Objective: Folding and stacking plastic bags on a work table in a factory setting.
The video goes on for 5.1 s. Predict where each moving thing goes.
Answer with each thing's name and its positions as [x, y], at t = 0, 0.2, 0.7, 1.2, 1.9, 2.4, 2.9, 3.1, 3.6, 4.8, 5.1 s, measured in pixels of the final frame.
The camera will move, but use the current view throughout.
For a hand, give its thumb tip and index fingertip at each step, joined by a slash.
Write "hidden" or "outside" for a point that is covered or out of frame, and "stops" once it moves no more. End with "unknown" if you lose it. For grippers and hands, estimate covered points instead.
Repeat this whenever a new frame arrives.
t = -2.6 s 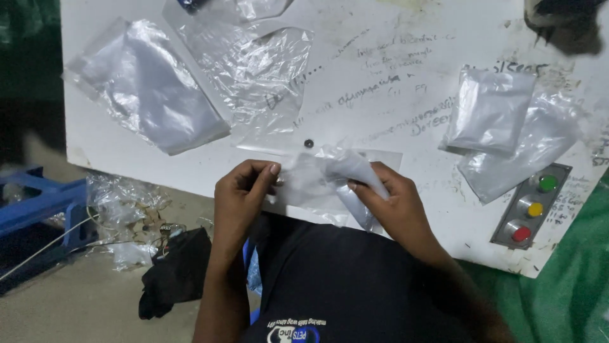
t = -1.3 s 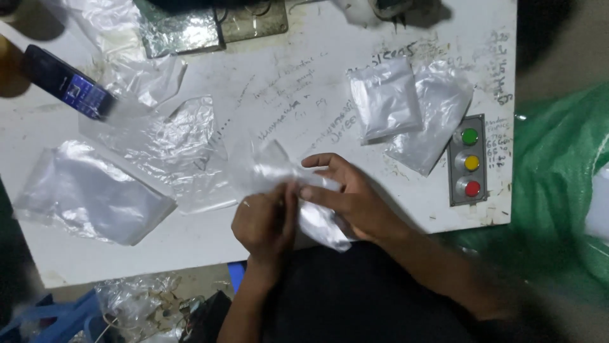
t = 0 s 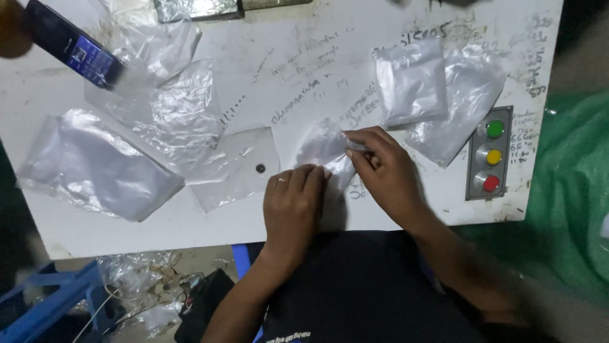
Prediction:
folded bundle of plastic bags: [325, 162] [333, 164] [340, 198] [332, 202] [330, 203] [330, 160] [347, 159] [362, 158] [410, 93] hidden hidden
square packet of plastic bags: [411, 83] [411, 83] [411, 83] [411, 83] [411, 83] [411, 83] [411, 83] [411, 83] [415, 104] hidden hidden
left hand: [330, 173]/[321, 157] [321, 154]/[319, 125] [330, 191]/[330, 175] [319, 193]/[317, 184] [319, 197]/[313, 196] [330, 179]/[325, 190] [365, 179]/[358, 187] [359, 174]/[355, 180] [340, 191]/[333, 180] [212, 119]/[197, 113] outside
right hand: [347, 151]/[344, 137] [340, 164]/[348, 130] [350, 193]/[348, 153] [341, 198]/[343, 164] [341, 186]/[338, 174] outside [381, 153]/[387, 170] [368, 166]/[383, 169] [410, 85]/[451, 63] outside [416, 5]/outside

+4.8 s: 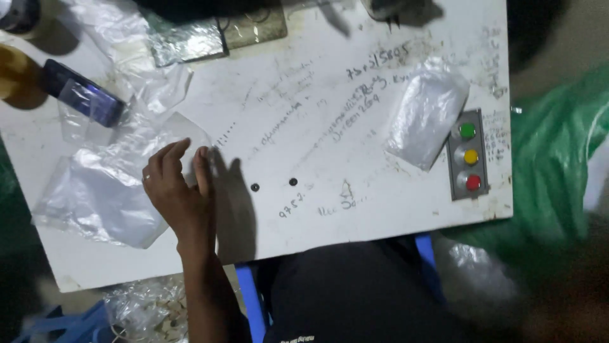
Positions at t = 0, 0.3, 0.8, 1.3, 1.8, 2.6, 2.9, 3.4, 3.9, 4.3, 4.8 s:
bundle of clear plastic bags: hidden hidden outside [368, 79] [361, 157] [351, 256] [318, 242] [315, 194] [309, 191] [323, 198] [294, 223]
bundle of clear plastic bags: hidden hidden hidden [194, 85] [233, 125] stops
clear plastic sleeve: hidden hidden hidden hidden hidden hidden hidden hidden hidden [107, 208] [271, 221]
left hand: [206, 146]/[192, 142] [71, 31]/[91, 28] outside [169, 63]/[127, 36] [359, 168]/[374, 150] [342, 267]/[341, 251] [322, 251]/[306, 252] [306, 230]/[248, 203] [183, 223]/[180, 220] [117, 221]/[126, 227] [250, 201]/[268, 207]
right hand: [553, 123]/[564, 106] [364, 34]/[371, 11] outside [369, 108]/[376, 95] [401, 161]/[386, 150] [369, 247]/[358, 223] [351, 243]/[332, 247] [324, 208]/[327, 195] [298, 207]/[293, 190] [321, 200]/[322, 181] [300, 226]/[297, 196]

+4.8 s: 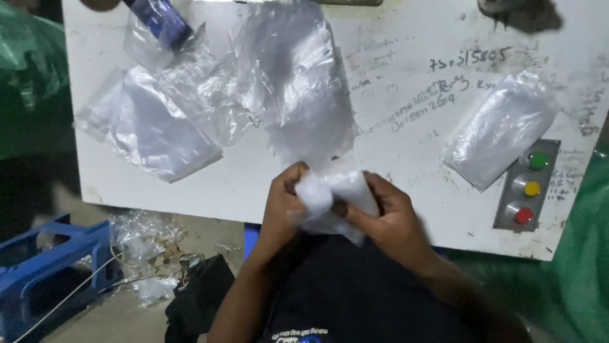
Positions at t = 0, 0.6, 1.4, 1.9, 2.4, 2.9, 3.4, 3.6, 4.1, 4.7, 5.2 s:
bundle of clear plastic bags: [338, 200] [381, 171] [397, 153] [390, 167] [382, 171] [389, 189] [397, 191] [410, 160] [405, 138] [451, 158] hidden
clear plastic sleeve: [312, 191] [351, 145] hidden hidden hidden hidden hidden hidden hidden hidden hidden
left hand: [298, 164]/[312, 176] [389, 175]/[388, 174] [388, 184]/[400, 159] [386, 155]/[385, 144] [378, 164]/[372, 160] [385, 178]/[377, 172] [389, 180]/[378, 174] [396, 170]/[388, 170] [418, 161]/[412, 165] [445, 173]/[437, 170] [308, 105]/[244, 96]
right hand: [345, 205]/[350, 173] [381, 190]/[389, 164] [421, 176]/[422, 159] [382, 206]/[390, 176] [385, 211]/[385, 180] [403, 185]/[403, 174] [408, 175]/[411, 170] [508, 75]/[527, 62] outside/[571, 15] [450, 159]/[460, 162] [551, 186]/[569, 187]

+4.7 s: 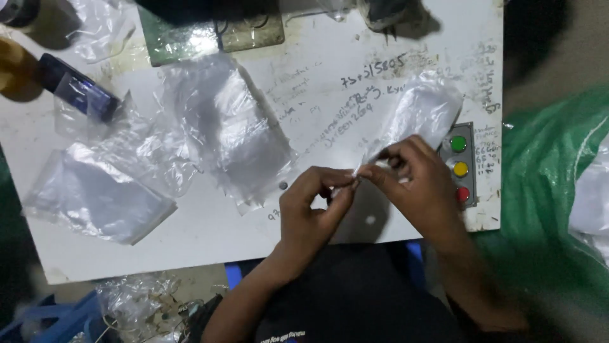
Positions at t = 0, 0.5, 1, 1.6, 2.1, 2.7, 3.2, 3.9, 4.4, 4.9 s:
bundle of clear plastic bags: [226, 129] [226, 129] [262, 134] [308, 255] [308, 260] [306, 191] [300, 182] [319, 194] [323, 207] [253, 239]
single clear plastic bag: hidden hidden hidden [249, 133] [239, 152] hidden hidden hidden hidden hidden
clear plastic sleeve: hidden hidden hidden hidden hidden hidden [95, 223] [147, 218] [216, 216] [214, 231]
left hand: [354, 186]/[347, 185] [228, 156]/[168, 163] [265, 175]/[251, 168] [295, 268]/[284, 258] [297, 280]/[292, 269] [278, 228]/[238, 205] [130, 237]/[126, 246] [141, 227]/[133, 230] [189, 221]/[192, 225] [169, 261]/[173, 246]
right hand: [362, 170]/[374, 168] [467, 163]/[479, 160] [373, 189]/[399, 122] [322, 251]/[309, 262] [266, 161]/[267, 158] [295, 210]/[301, 199] [282, 194]/[282, 186] [300, 200]/[305, 184] [304, 217]/[307, 189] [257, 247]/[250, 224]

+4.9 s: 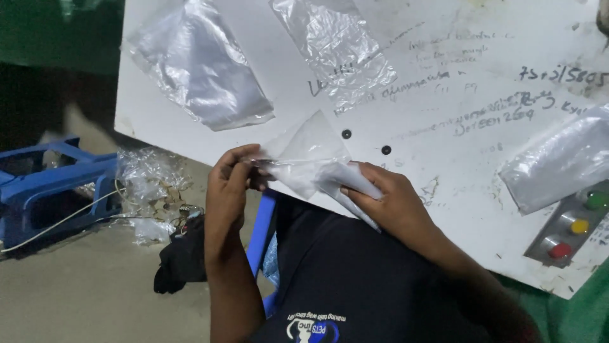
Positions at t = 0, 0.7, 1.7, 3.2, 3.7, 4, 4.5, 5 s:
bundle of clear plastic bags: [338, 183] [416, 181] [491, 169] [455, 158] [424, 174] [423, 171] [428, 196] [429, 199]
clear plastic sleeve: [303, 154] [282, 142] [368, 119] [455, 158] [424, 174] [423, 171] [428, 196] [429, 199]
left hand: [251, 159]/[257, 147] [255, 147]/[248, 146] [339, 130]/[330, 132] [449, 177]/[452, 157] [425, 165]/[436, 145] [419, 162]/[423, 151] [422, 181]/[418, 170] [425, 178]/[414, 162]
right hand: [344, 194]/[347, 167] [402, 184]/[413, 167] [474, 171]/[488, 149] [484, 168]/[480, 150] [444, 169]/[445, 147] [406, 212]/[422, 179] [440, 191]/[445, 176] [445, 181]/[448, 177]

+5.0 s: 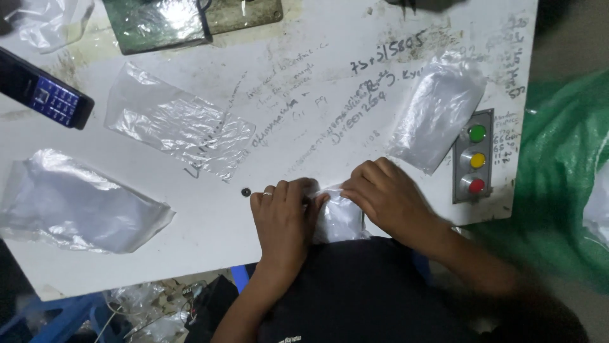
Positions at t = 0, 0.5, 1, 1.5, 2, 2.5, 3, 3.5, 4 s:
long packet of plastic bags: [438, 112] [438, 112] [438, 112] [438, 112] [429, 134] [369, 200] [349, 215] [348, 225] [299, 172]
bundle of clear plastic bags: [338, 214] [286, 185] [303, 183] [397, 210] hidden hidden hidden hidden hidden
clear plastic sleeve: [338, 214] [286, 185] [303, 183] [397, 210] hidden hidden hidden hidden hidden
left hand: [326, 196]/[310, 189] [282, 214]/[276, 228] [318, 205]/[316, 215] [386, 195]/[370, 193] [422, 110]/[431, 93] [366, 186]/[362, 181] [334, 200]/[332, 195] [336, 213]/[327, 208] [305, 201]/[304, 215]
right hand: [342, 193]/[344, 186] outside [428, 39]/[441, 61] [405, 201]/[408, 179] [514, 196]/[573, 178] [373, 212]/[395, 171] [360, 205]/[363, 195] [361, 199]/[362, 189] unknown

